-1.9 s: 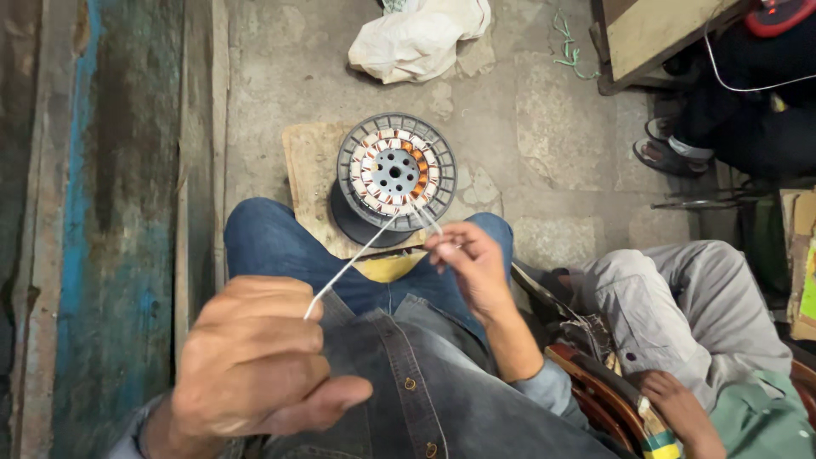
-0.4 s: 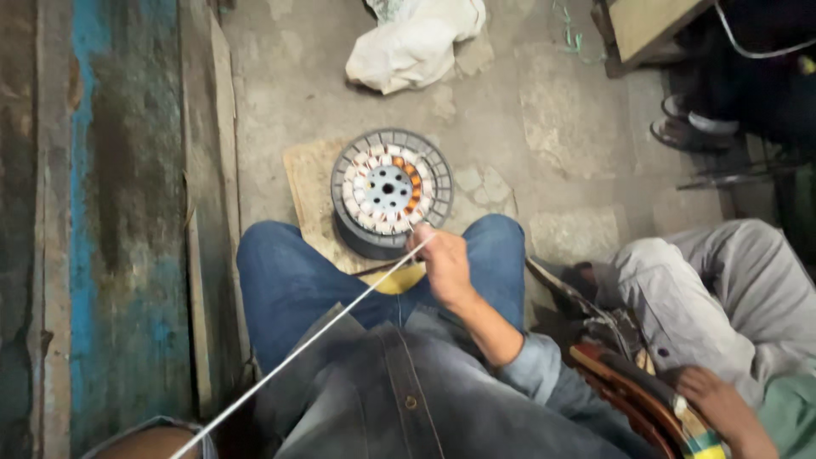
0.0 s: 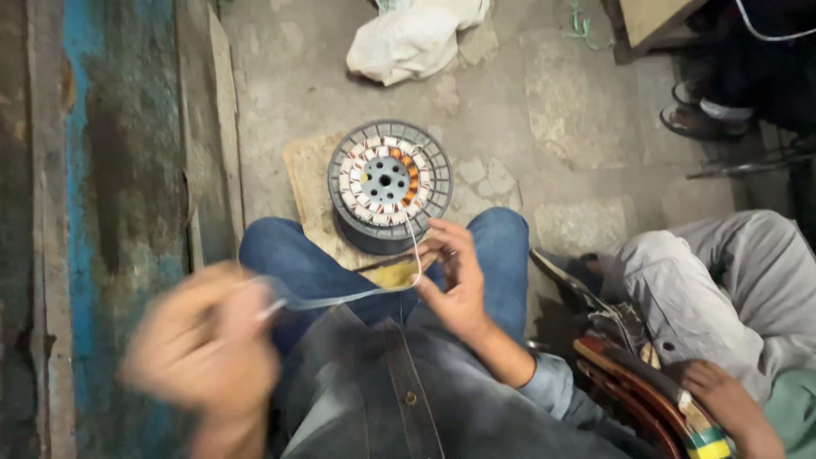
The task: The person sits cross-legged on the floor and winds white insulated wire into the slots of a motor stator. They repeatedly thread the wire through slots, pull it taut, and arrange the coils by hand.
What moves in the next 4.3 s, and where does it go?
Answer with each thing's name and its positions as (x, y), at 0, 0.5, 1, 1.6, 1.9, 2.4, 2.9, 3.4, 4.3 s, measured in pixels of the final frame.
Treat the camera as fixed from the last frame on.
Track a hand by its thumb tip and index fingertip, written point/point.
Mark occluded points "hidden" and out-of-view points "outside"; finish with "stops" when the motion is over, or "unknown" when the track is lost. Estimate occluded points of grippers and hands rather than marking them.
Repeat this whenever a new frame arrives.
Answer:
white insulated wire: (376, 292) (405, 252) (409, 262) (464, 287) (473, 288) (467, 251) (454, 205) (455, 202) (433, 196)
left hand: (264, 282)/(249, 270) (397, 270)/(398, 257) (422, 297)/(416, 280) (399, 262)/(399, 255) (415, 265)/(416, 271) (406, 257)/(404, 268) (338, 275)/(332, 273) (341, 271)/(332, 265) (342, 271)/(335, 265)
right hand: (411, 274)/(425, 240) (434, 268)/(436, 277) (431, 250)/(430, 239) (429, 263)/(423, 251) (431, 262)/(431, 254) (446, 224)/(444, 218) (432, 182)/(424, 174) (435, 173)/(424, 167) (422, 175)/(406, 172)

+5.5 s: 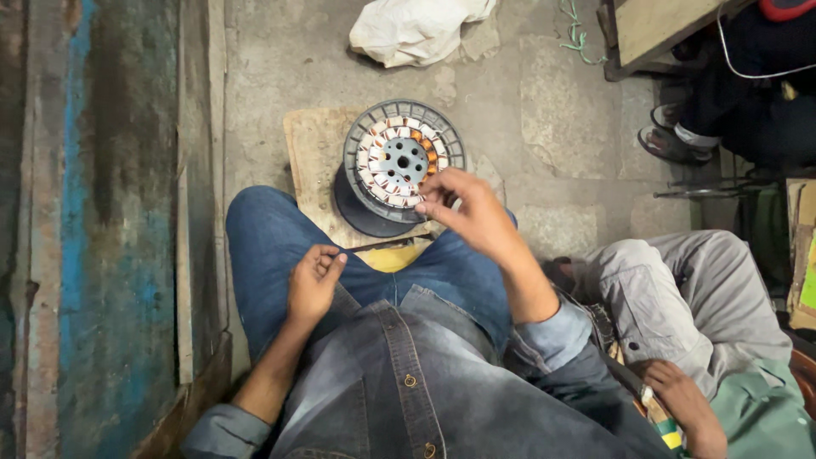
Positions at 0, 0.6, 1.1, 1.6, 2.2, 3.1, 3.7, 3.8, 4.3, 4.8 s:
white insulated wire: (423, 204) (405, 215) (399, 222) (407, 220) (455, 236) (459, 261) (458, 260) (460, 262) (469, 196) (408, 232)
left hand: (346, 250)/(339, 248) (394, 231)/(382, 217) (408, 230)/(411, 229) (396, 247)/(405, 254) (404, 261)/(400, 237) (408, 204)/(405, 185) (415, 212)/(411, 194) (415, 212)/(411, 195) (411, 213)/(414, 195) (410, 211)/(415, 181)
right hand: (421, 204)/(425, 186) (417, 227)/(416, 218) (417, 218)/(414, 203) (446, 220)/(448, 214) (540, 264)/(539, 264) (515, 313)/(520, 318) (524, 311)/(520, 312) (526, 287)/(526, 287) (483, 204)/(473, 217) (407, 246)/(401, 250)

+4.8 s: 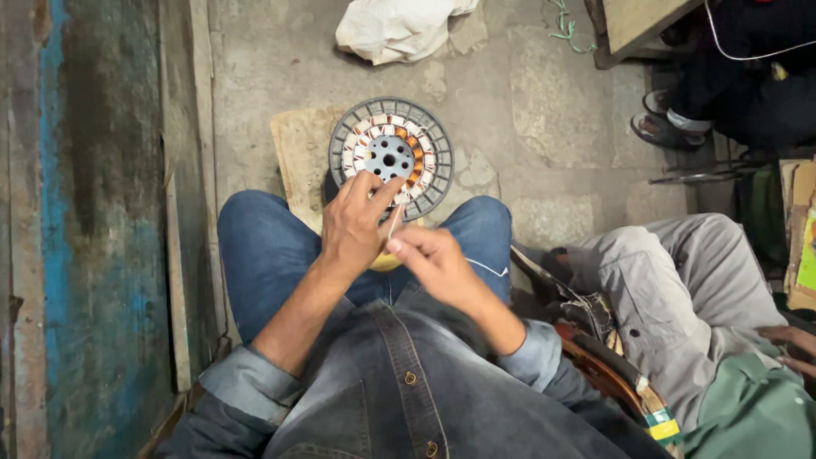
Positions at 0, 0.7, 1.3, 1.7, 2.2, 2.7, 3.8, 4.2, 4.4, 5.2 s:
white insulated wire: (398, 229) (458, 204) (436, 245) (420, 245) (461, 233) (440, 238) (422, 235) (383, 209) (399, 256) (407, 276)
left hand: (399, 208)/(403, 178) (397, 208)/(404, 190) (399, 208)/(403, 184) (399, 210)/(405, 189) (398, 216)/(409, 190) (462, 299)/(468, 252) (380, 225)/(371, 237) (424, 278)/(420, 248) (398, 259)/(394, 274) (390, 265)/(378, 243)
right hand: (397, 243)/(392, 247) (478, 215)/(466, 225) (434, 270)/(431, 268) (448, 244)/(437, 267) (500, 243)/(487, 253) (473, 282)/(465, 284) (474, 250)/(469, 248) (418, 269)/(411, 266) (434, 257)/(428, 251) (430, 254)/(437, 260)

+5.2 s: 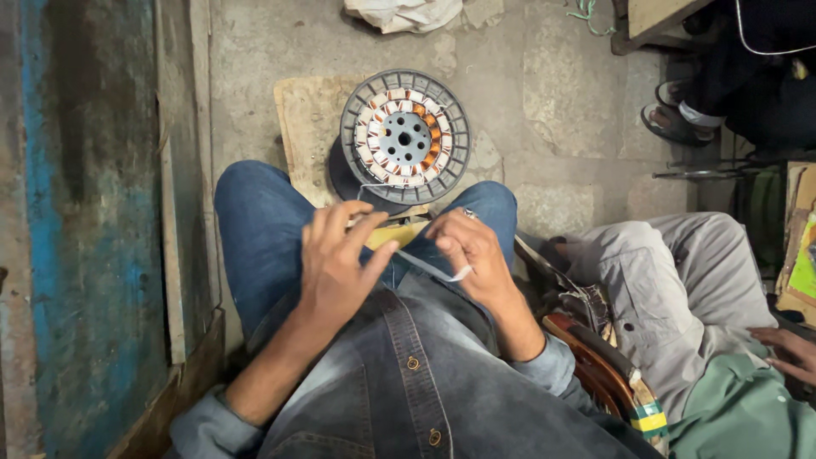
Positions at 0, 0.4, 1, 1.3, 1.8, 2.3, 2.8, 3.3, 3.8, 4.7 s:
white insulated wire: (414, 260) (456, 279) (469, 250) (465, 244) (472, 164) (462, 159) (451, 156) (436, 153) (416, 157) (420, 178)
left hand: (398, 248)/(387, 224) (434, 256)/(434, 266) (412, 229)/(404, 241) (409, 223)/(405, 246) (377, 235)/(378, 249) (371, 237)/(370, 246) (371, 236)/(371, 244) (374, 233)/(375, 237) (373, 229)/(375, 232) (374, 229)/(376, 231)
right hand: (440, 238)/(445, 245) (457, 243)/(424, 230) (452, 225)/(453, 215) (454, 218)/(453, 211) (468, 136)/(467, 129) (453, 128)/(452, 123) (431, 129)/(436, 129) (424, 131)/(414, 126) (414, 134)/(405, 127) (449, 170)/(460, 153)

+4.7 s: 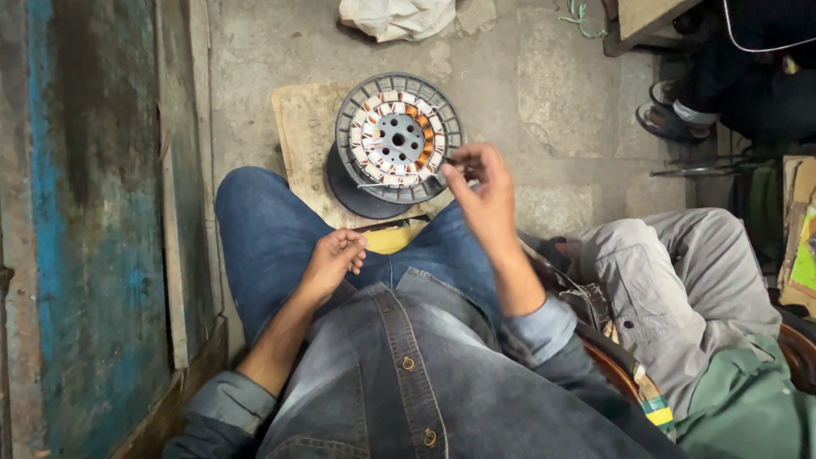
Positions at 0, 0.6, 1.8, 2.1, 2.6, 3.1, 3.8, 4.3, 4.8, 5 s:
white insulated wire: (414, 180) (393, 207) (449, 115) (462, 80) (461, 229) (459, 249) (433, 205) (422, 211) (483, 179) (497, 206)
left hand: (371, 231)/(373, 233) (407, 237)/(404, 205) (541, 183)/(517, 75) (540, 102)/(508, 20) (425, 116)/(401, 129) (403, 180)/(398, 168) (402, 197)/(398, 180) (399, 195)/(407, 178) (399, 192)/(405, 172) (402, 199)/(405, 172)
right hand: (443, 171)/(453, 155) (404, 224)/(403, 217) (401, 190)/(398, 177) (461, 207)/(457, 204) (546, 258)/(545, 259) (520, 284)/(519, 285) (444, 215)/(429, 226) (452, 200)/(455, 227) (513, 197)/(522, 191) (562, 216)/(571, 208)

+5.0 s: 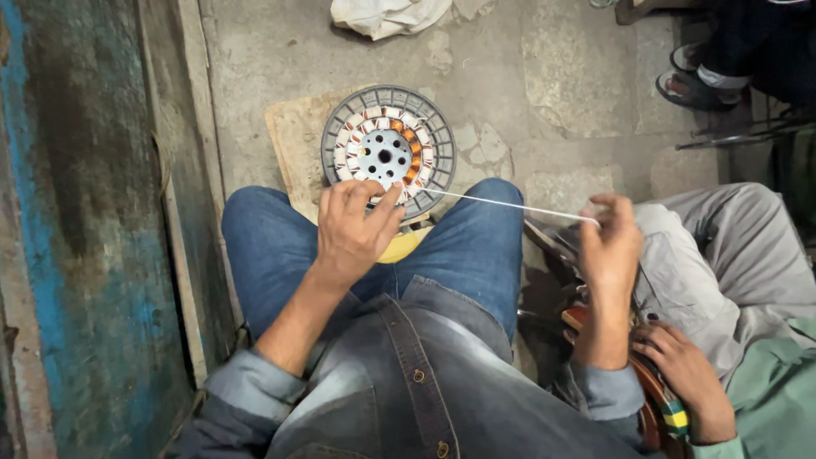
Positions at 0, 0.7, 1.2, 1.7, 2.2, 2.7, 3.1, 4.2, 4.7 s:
white insulated wire: (510, 205) (458, 225) (436, 217) (433, 246) (435, 240) (459, 229) (458, 231) (440, 241) (451, 178)
left hand: (404, 212)/(404, 185) (383, 214)/(395, 229) (384, 243)/(363, 212) (417, 248)/(418, 242) (418, 248)/(412, 249) (420, 248)/(408, 255) (407, 242)/(392, 256) (405, 234)/(404, 257) (384, 246)/(385, 262)
right hand: (582, 212)/(591, 202) (546, 236)/(537, 238) (510, 214)/(509, 201) (460, 231)/(452, 223) (461, 222)/(455, 211) (465, 213)/(462, 201) (463, 210)/(458, 203) (433, 224)/(430, 216) (443, 144)/(439, 136)

